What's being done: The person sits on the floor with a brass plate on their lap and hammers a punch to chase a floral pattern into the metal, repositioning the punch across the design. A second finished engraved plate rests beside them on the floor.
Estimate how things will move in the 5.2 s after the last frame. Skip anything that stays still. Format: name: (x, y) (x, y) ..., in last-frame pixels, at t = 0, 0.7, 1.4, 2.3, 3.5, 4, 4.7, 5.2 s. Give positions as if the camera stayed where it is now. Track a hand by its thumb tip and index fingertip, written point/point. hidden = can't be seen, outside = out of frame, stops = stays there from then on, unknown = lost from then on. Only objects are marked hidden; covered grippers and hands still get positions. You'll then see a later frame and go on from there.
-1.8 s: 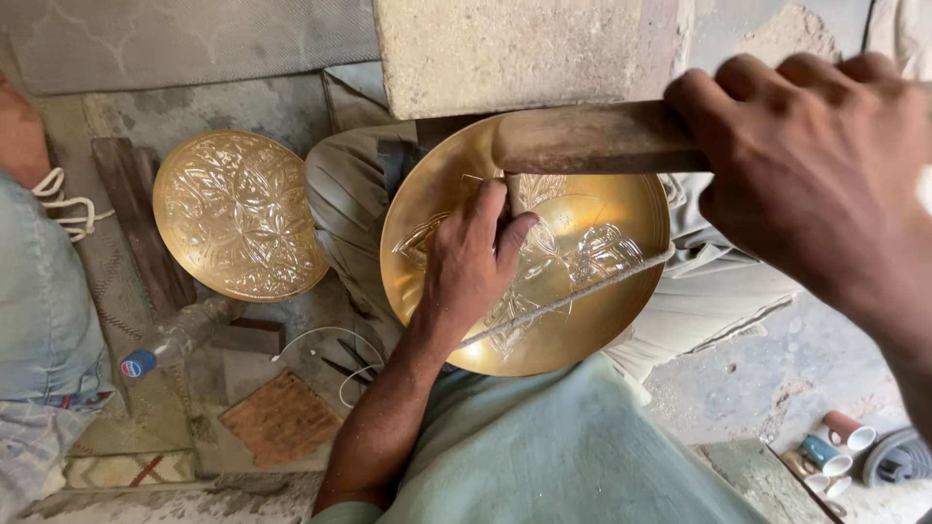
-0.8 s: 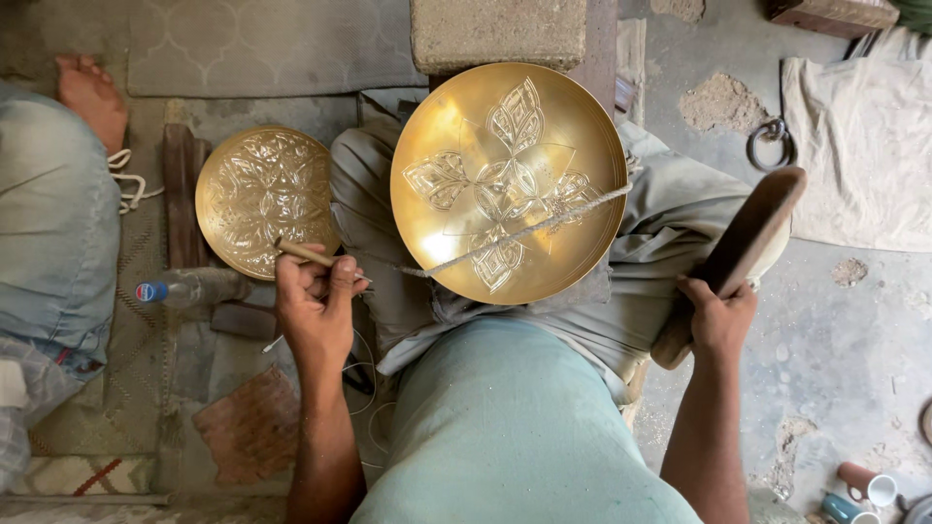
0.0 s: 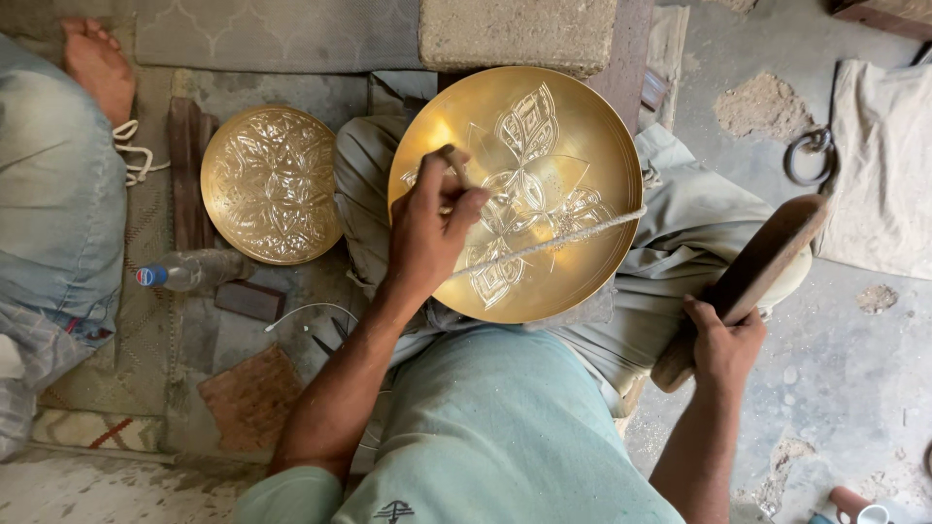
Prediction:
wooden striking stick: (743, 288) (675, 70) (678, 115) (729, 115) (654, 71) (659, 65) (695, 104) (711, 138)
metal engraving punch: (463, 178) (500, 141) (532, 139) (540, 143) (507, 137) (509, 136) (536, 144) (532, 139)
left hand: (483, 192)/(465, 164) (516, 157)/(496, 139) (532, 163)/(530, 129) (539, 166)/(541, 130) (521, 156)/(503, 128) (522, 157)/(507, 125) (532, 165)/(537, 131) (541, 157)/(539, 123)
right hand: (691, 286)/(708, 283) (679, 102)/(672, 24) (688, 135)/(678, 93) (689, 173)/(715, 133) (666, 82)/(655, 28) (668, 95)/(651, 43) (692, 129)/(690, 81) (726, 158)/(728, 116)

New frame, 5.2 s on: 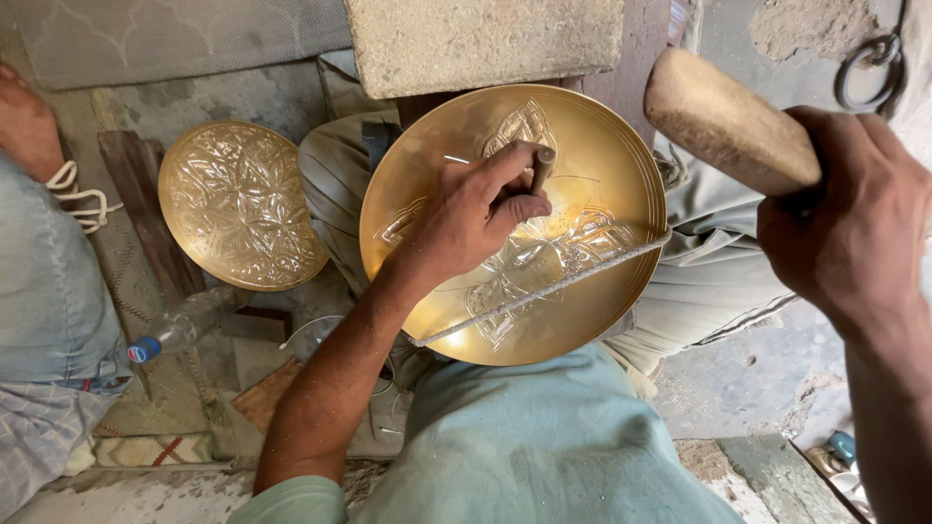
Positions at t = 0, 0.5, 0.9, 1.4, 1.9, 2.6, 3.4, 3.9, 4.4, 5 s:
wooden striking stick: (772, 150) (765, 109) (799, 70) (726, 122) (809, 60) (806, 68) (737, 139) (718, 167) (727, 162) (720, 154)
metal engraving punch: (537, 179) (546, 185) (549, 183) (552, 182) (554, 172) (556, 170) (556, 167) (554, 177) (541, 168) (545, 178)
right hand: (792, 175)/(799, 122) (755, 151)/(742, 91) (762, 137)/(740, 92) (756, 122)/(741, 95) (741, 122)/(737, 82) (737, 136)/(734, 110) (762, 144)/(776, 104) (761, 195)/(764, 137) (772, 183)/(773, 152) (782, 167)/(768, 108)

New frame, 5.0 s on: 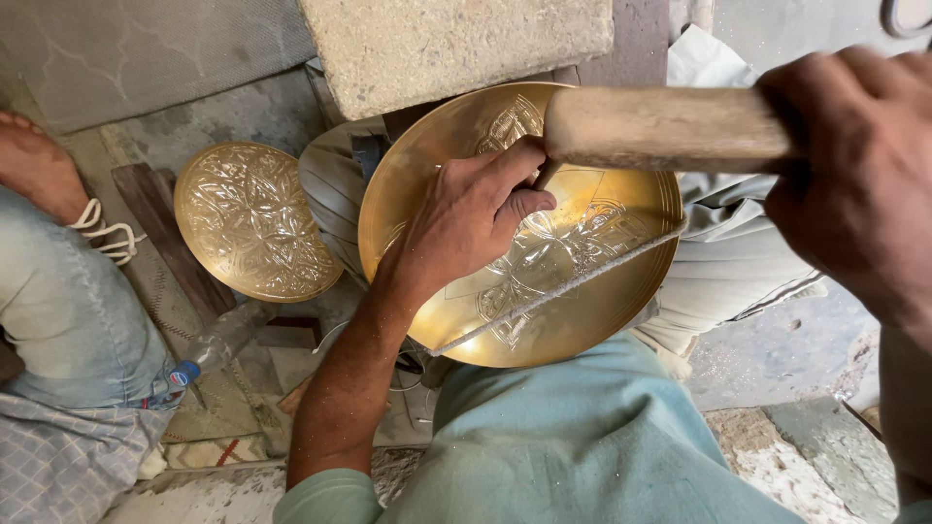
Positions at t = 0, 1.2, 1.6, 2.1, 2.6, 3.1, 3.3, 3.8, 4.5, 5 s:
wooden striking stick: (735, 131) (843, 79) (782, 87) (845, 71) (816, 79) (767, 122) (771, 150) (830, 258) (830, 258) (667, 154)
metal engraving punch: (543, 178) (553, 165) (558, 164) (562, 163) (563, 161) (565, 161) (566, 164) (335, 312) (459, 203) (483, 186)
left hand: (552, 197)/(545, 159) (555, 191)/(561, 143) (557, 191)/(562, 146) (559, 190)/(569, 143) (561, 189)/(568, 142) (561, 190)/(569, 139) (563, 185)/(576, 133) (368, 307)/(332, 286) (490, 222)/(459, 194) (514, 196)/(476, 177)
right hand: (809, 138)/(788, 76) (742, 146)/(754, 99) (749, 134)/(757, 88) (761, 118)/(779, 60) (763, 127)/(796, 66) (812, 141)/(802, 101) (774, 176)/(777, 143) (764, 248)/(794, 234) (759, 272)/(832, 218) (618, 212)/(674, 77)

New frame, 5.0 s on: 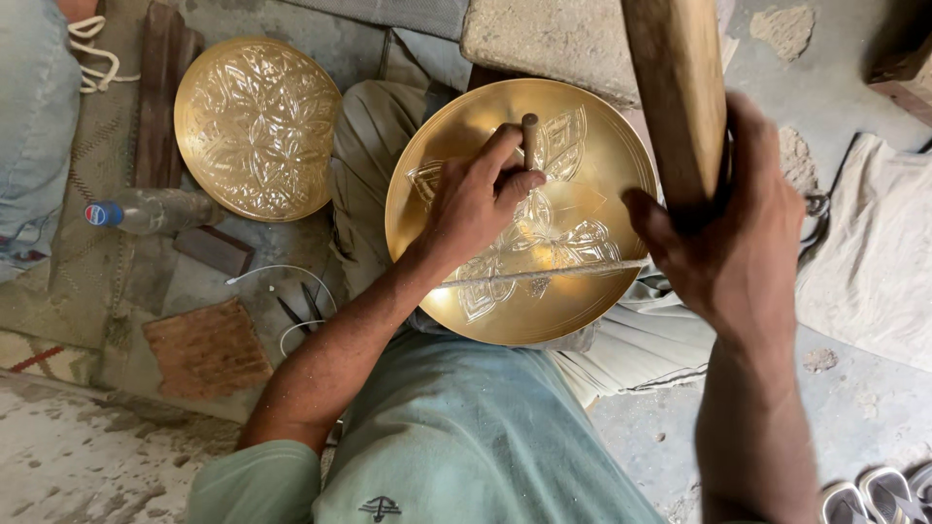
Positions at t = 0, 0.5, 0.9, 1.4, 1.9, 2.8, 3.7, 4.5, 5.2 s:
wooden striking stick: (689, 153) (670, 92) (659, 103) (660, 123) (696, 119) (715, 136) (765, 134) (765, 137) (700, 161)
metal engraving punch: (530, 151) (538, 148) (540, 153) (545, 150) (549, 151) (549, 157) (549, 158) (546, 162) (543, 167)
left hand: (548, 170)/(529, 142) (551, 173)/(534, 141) (548, 177)/(538, 138) (550, 179)/(541, 144) (551, 180)/(545, 140) (548, 183)/(550, 144) (546, 184)/(550, 144) (543, 188)/(547, 152) (540, 191)/(548, 151)
right hand: (634, 191)/(717, 98) (705, 112)/(675, 68) (709, 132)/(673, 73) (719, 148)/(698, 82) (695, 137)/(677, 102) (712, 167)/(708, 117) (714, 171)/(728, 129) (703, 168)/(737, 117) (685, 187)/(711, 135)

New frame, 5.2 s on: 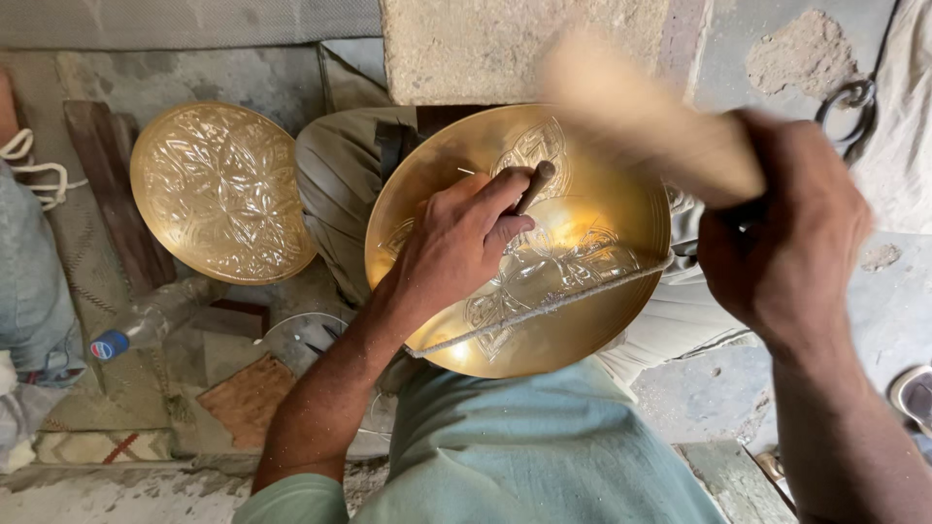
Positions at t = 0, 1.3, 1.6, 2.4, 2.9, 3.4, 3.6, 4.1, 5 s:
wooden striking stick: (714, 160) (724, 186) (738, 189) (754, 176) (669, 170) (742, 168) (723, 169) (749, 180) (715, 177)
metal engraving punch: (526, 198) (531, 206) (529, 210) (498, 206) (503, 211) (507, 211) stops
left hand: (530, 224)/(527, 181) (527, 232)/(536, 193) (523, 233)/(535, 199) (513, 229)/(498, 190) (512, 230)/(500, 194) (516, 234)/(506, 197) (513, 233)/(510, 198) (507, 235)/(512, 196) (506, 234)/(519, 196)
right hand: (701, 191)/(723, 129) (722, 223)/(736, 163) (723, 224)/(751, 168) (758, 238)/(763, 241) (716, 198)/(722, 189) (711, 199)/(715, 177) (709, 199)/(715, 171) (710, 206)/(712, 164) (744, 220)/(718, 154)

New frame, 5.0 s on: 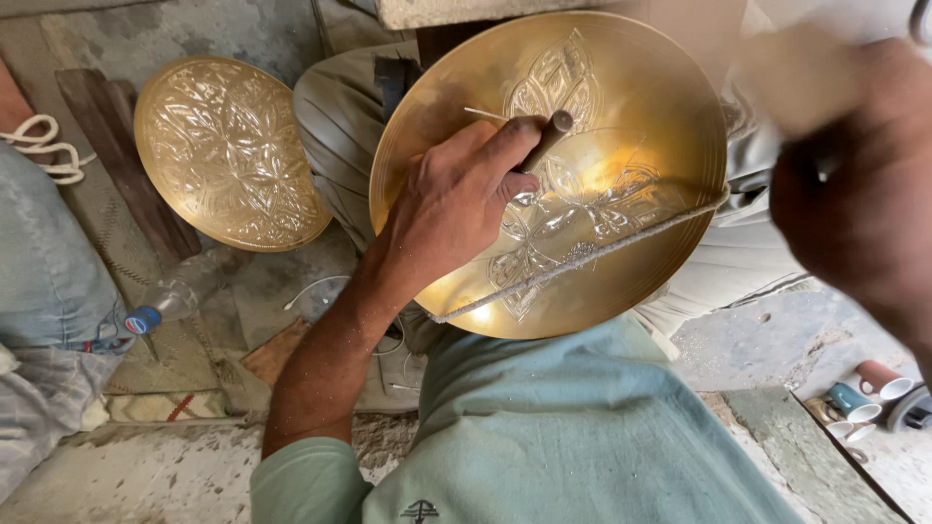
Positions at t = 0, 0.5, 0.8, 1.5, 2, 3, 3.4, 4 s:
wooden striking stick: (794, 84) (835, 75) (754, 106) (769, 123) (824, 176) (867, 178) (889, 50) (777, 70)
metal engraving punch: (536, 153) (539, 153) (539, 153) (541, 158) (475, 178) (565, 163) stops
left hand: (530, 177)/(543, 130) (529, 178)/(548, 133) (529, 181)/(544, 138) (518, 182)/(550, 136) (494, 195)/(483, 157) (591, 178)/(569, 135) (583, 175)/(559, 149) (586, 174)/(565, 153)
right hand: (828, 138)/(802, 51) (766, 148)/(785, 82) (795, 149)/(783, 71) (800, 160)/(810, 87) (804, 227)/(846, 182) (787, 224)/(821, 203) (910, 137)/(930, 35) (900, 68)/(843, 24)

